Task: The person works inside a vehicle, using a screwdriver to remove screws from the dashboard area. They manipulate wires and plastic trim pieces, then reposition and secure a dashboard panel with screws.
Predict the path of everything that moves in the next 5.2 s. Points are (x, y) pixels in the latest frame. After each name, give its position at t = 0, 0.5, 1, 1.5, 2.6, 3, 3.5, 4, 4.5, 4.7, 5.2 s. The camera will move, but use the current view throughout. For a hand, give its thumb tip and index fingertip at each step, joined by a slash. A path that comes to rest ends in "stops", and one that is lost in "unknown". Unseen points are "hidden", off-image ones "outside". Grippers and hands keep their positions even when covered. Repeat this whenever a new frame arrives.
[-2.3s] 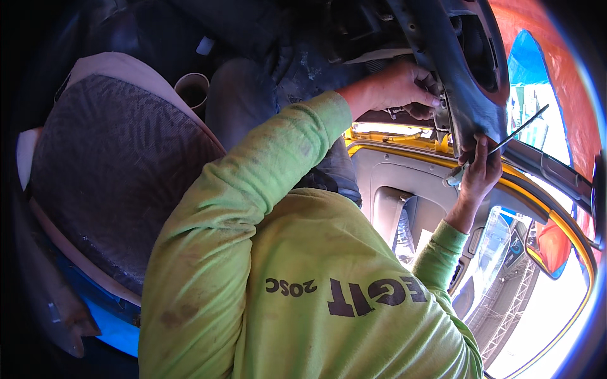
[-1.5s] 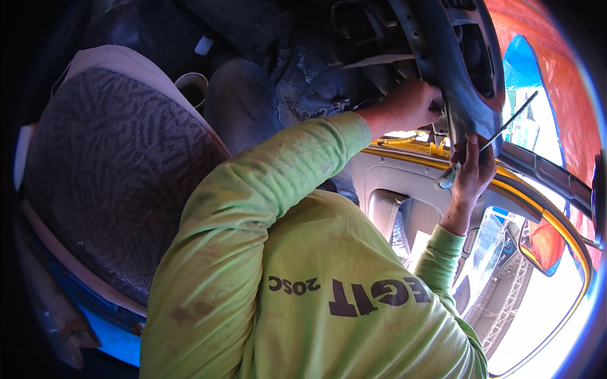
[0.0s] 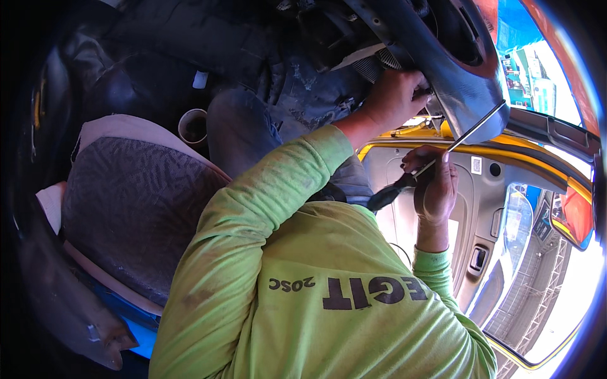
long blue-handled screwdriver: (429, 166) (389, 197) (381, 187) (392, 187) (417, 183) (415, 153) (380, 252) (400, 179) (409, 184) (393, 181) (398, 174)
left hand: (431, 98)/(425, 90) (426, 99)/(420, 92) (424, 95)/(420, 87) (425, 95)/(423, 88) (432, 108)/(428, 117) (434, 99)/(434, 96) (431, 104)/(434, 106) (424, 105)/(430, 109) (425, 109)/(430, 102) (416, 118)/(419, 106) (415, 124)/(426, 126)
right hand: (447, 152)/(420, 148) (423, 169)/(392, 169) (407, 151)/(383, 157) (416, 149)/(399, 154) (435, 138)/(421, 139) (440, 142)/(429, 129) (376, 261)/(342, 277) (380, 273)/(352, 263) (385, 293)/(351, 286) (374, 278)/(337, 273) (370, 281)/(330, 274)

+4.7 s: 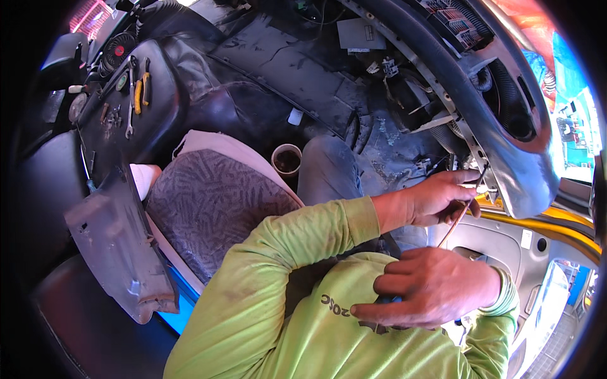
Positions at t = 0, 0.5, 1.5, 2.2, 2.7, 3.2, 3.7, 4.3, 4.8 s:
left hand: (472, 190)/(479, 177) (470, 196)/(481, 198) (485, 171)/(485, 177) (486, 174)/(485, 184) (476, 182)/(479, 195) (480, 183)/(482, 193) (481, 180)/(480, 192) (484, 185)/(486, 195) (487, 187)/(487, 195)
right hand: (398, 319)/(371, 306) (392, 317)/(364, 301) (371, 299)/(371, 291) (374, 316)/(379, 302) (373, 311)/(377, 298) (378, 317)/(387, 305) (370, 307)/(378, 295) (386, 318)/(388, 306) (384, 319)/(388, 305)

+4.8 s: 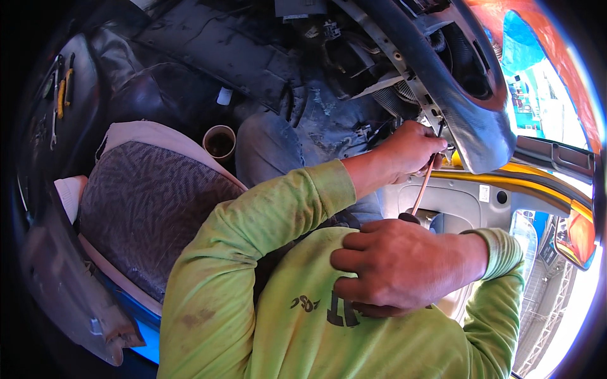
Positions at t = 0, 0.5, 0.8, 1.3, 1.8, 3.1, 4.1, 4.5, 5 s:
long blue-handled screwdriver: (414, 211) (406, 212) (403, 207) (401, 204) (399, 203) (406, 203) stops
long dark plastic dashboard panel: (226, 53) (226, 53) (226, 53) (226, 53) (238, 54) (279, 47) (340, 73) (326, 53) (308, 33)
left hand: (444, 145)/(444, 153) (444, 145)/(441, 152) (412, 118)/(400, 124) (221, 66)/(210, 81) (232, 53)/(223, 54) (285, 63)/(285, 38) (388, 89)/(380, 66) (389, 92)/(379, 68) (368, 75)/(359, 53)
right hand: (367, 298)/(368, 283) (364, 291)/(365, 278) (350, 280)/(349, 268) (344, 281)/(345, 264) (336, 288)/(345, 260) (343, 289)/(354, 262) (334, 292)/(345, 259) (331, 290)/(345, 257) (335, 281)/(351, 257)

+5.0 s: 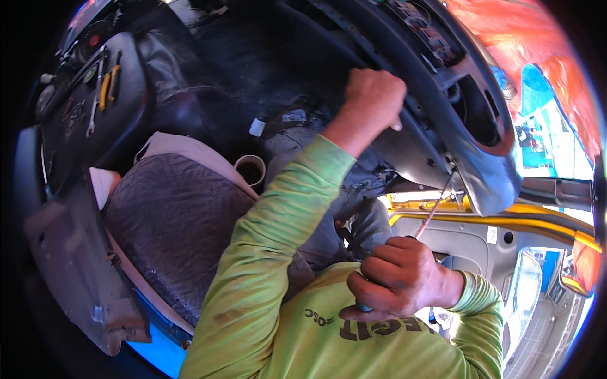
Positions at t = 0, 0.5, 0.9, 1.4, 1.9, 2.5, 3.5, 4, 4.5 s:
long dark plastic dashboard panel: (346, 85) (337, 77) (340, 76) (347, 86) (346, 86) (344, 81) (348, 87) (328, 103) (301, 127)
left hand: (392, 123)/(385, 103) (368, 83)/(367, 54) (368, 79)/(365, 50) (380, 91)/(377, 60) (383, 93)/(377, 62) (379, 87)/(373, 58) (382, 91)/(378, 62) (323, 102)/(333, 80) (308, 122)/(306, 121)
right hand: (350, 304)/(366, 283) (348, 307)/(365, 281) (346, 306)/(360, 278) (342, 298)/(352, 272) (341, 295)/(354, 272) (344, 298)/(354, 273) (342, 294)/(351, 270) (346, 299)/(354, 273) (365, 309)/(363, 294)

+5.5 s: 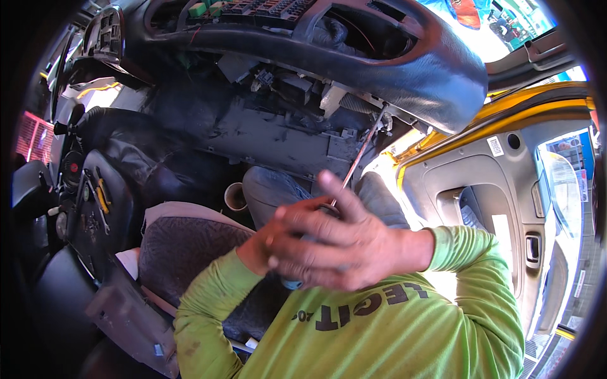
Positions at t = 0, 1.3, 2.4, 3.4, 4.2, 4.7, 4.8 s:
long blue-handled screwdriver: (335, 201) (335, 200) (337, 190) (348, 198) (347, 204) (349, 202) (352, 203)
left hand: (336, 218)/(354, 212) (307, 233)/(339, 210) (327, 258)/(303, 208) (331, 259)/(339, 211) (318, 243)/(354, 224) (324, 243)/(346, 227) (331, 250)/(351, 231)
right hand: (320, 275)/(294, 253) (377, 122)/(357, 122) (370, 116)/(352, 114) (392, 115)/(376, 113) (382, 127)/(369, 135) stops

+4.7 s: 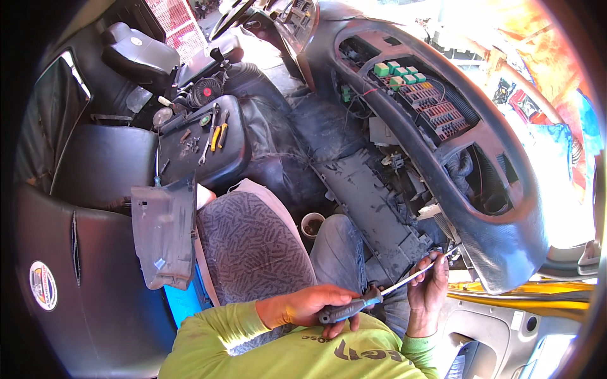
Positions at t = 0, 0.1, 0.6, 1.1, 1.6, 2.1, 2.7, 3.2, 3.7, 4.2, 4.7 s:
long blue-handled screwdriver: (389, 290) (390, 292) (390, 291) (391, 294) (390, 294) (388, 287) (389, 288) (394, 293) (392, 291) (406, 289) (407, 291)
left hand: (353, 303)/(373, 304) (354, 311)/(374, 309) (357, 311)/(373, 309) (361, 310)/(379, 305) (363, 313)/(377, 303) (346, 314)/(364, 294) (359, 324)/(376, 281) (353, 324)/(383, 284) (354, 321)/(378, 279) (364, 345)/(377, 288) (373, 341)/(397, 335)
right hand: (446, 257)/(435, 255) (447, 258)/(436, 254) (447, 258)/(439, 253) (450, 258)/(442, 251) (451, 256)/(443, 251) (450, 253)/(442, 248) (458, 253)/(445, 249) (461, 253)/(450, 248) (461, 253)/(450, 248) (373, 324)/(366, 309) (356, 320)/(361, 317)

